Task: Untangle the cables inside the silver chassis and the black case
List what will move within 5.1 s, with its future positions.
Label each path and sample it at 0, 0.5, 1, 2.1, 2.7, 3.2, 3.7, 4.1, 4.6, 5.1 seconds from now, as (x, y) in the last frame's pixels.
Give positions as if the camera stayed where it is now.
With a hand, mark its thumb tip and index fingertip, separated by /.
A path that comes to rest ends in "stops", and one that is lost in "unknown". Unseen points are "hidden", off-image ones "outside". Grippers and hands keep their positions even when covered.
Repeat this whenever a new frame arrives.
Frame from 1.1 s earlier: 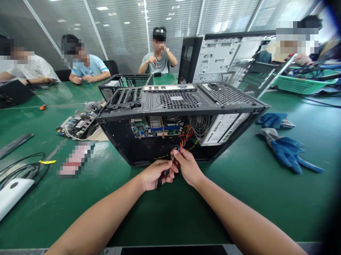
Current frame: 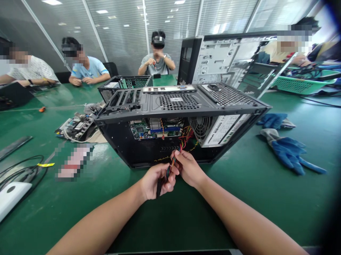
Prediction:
left hand: (169, 164)/(177, 172) (173, 167)/(177, 173) (173, 167)/(177, 173) (172, 167)/(173, 173) (168, 167)/(176, 173) (172, 167)/(179, 175) (174, 167)/(171, 176) (171, 169)/(169, 175) (169, 168)/(165, 170) (175, 169)/(170, 179)

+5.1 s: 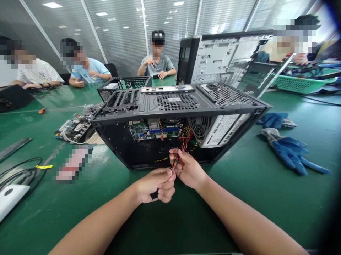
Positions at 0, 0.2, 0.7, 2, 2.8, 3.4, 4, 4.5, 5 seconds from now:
right hand: (178, 150)/(172, 152) (178, 150)/(176, 156) stops

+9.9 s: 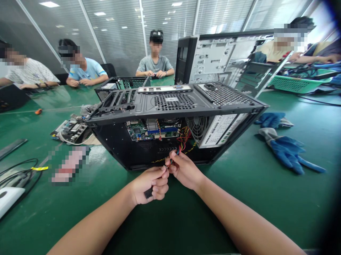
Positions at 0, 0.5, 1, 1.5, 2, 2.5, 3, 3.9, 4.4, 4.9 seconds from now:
right hand: (172, 152)/(173, 158) (171, 153)/(173, 158) (170, 154)/(171, 157) (169, 157)/(172, 158) (169, 158)/(169, 155) (168, 156)/(171, 161) (167, 157)/(171, 160) (169, 157)/(171, 160) (172, 152)/(169, 157) (173, 151)/(170, 154)

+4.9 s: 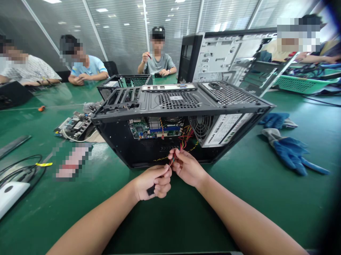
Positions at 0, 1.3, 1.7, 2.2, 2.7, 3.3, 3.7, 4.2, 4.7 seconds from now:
right hand: (175, 150)/(173, 152) (170, 156)/(169, 153) (171, 155)/(168, 152) (171, 155)/(168, 153) (170, 155)/(168, 155) (170, 155)/(168, 156) (171, 154)/(169, 156) (173, 152)/(169, 156) (174, 153)/(169, 155)

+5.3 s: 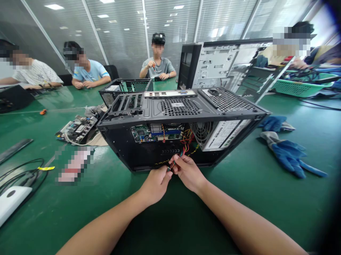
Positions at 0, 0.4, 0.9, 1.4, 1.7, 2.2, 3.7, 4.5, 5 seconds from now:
left hand: (174, 173)/(170, 179) (169, 170)/(168, 178) (174, 171)/(173, 181) (169, 170)/(173, 179) (172, 170)/(175, 180) (169, 170)/(175, 181) (174, 172)/(177, 182) stops

